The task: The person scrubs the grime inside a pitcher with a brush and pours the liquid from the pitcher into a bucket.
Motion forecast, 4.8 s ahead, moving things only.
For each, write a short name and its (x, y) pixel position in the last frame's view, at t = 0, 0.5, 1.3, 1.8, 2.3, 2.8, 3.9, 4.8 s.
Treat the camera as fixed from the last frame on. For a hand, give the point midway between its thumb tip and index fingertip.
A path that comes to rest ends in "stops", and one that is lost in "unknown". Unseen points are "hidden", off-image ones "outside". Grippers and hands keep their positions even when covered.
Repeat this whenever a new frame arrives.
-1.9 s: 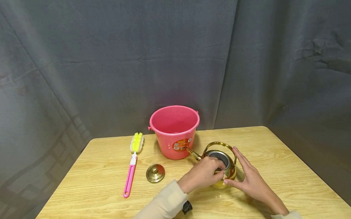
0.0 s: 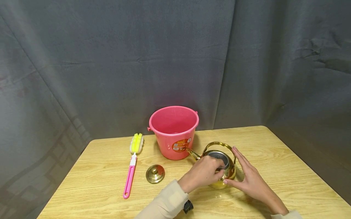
round silver tea strainer: (217, 161) (217, 160) (218, 159) (218, 159) (218, 157) (218, 155) (213, 151) (208, 150)
left hand: (226, 172) (225, 171) (225, 170) (224, 170) (225, 168) (227, 166) (221, 161) (217, 161)

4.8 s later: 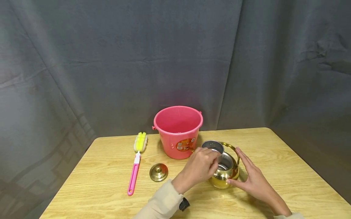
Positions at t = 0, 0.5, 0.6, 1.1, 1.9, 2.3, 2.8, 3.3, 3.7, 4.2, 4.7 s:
round silver tea strainer: (212, 149) (209, 149) (207, 149) (203, 149) (195, 151) (192, 151) (190, 154) (189, 156) (187, 158) (186, 160) hidden
left hand: (221, 160) (218, 160) (217, 160) (211, 160) (203, 161) (200, 162) (198, 165) (196, 167) (195, 169) (193, 172) unknown

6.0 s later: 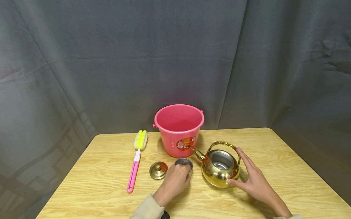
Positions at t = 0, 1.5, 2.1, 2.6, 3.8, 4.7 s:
left hand: (188, 177) (189, 180) (192, 176) (193, 173) (166, 167) (150, 164)

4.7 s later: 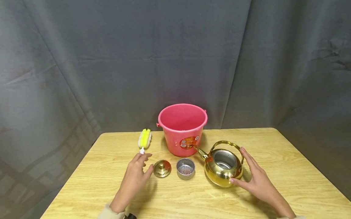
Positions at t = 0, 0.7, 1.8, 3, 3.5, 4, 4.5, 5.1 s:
left hand: (153, 162) (142, 164) (140, 167) (139, 173) (139, 174) (138, 169) (135, 164) (136, 161)

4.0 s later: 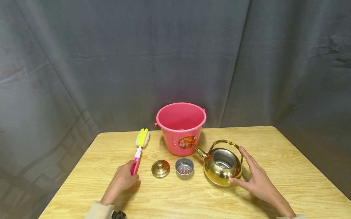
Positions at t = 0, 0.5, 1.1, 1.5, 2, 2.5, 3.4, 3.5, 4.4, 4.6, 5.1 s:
sponge brush with pink handle: (137, 157) (134, 154) (135, 153) (135, 154) (134, 153) (133, 154) (128, 154) (127, 154) (124, 154) (123, 153) (119, 152)
left hand: (136, 170) (133, 164) (134, 161) (134, 161) (134, 160) (132, 162) (126, 163) (125, 164) (121, 165) (119, 164) (115, 163)

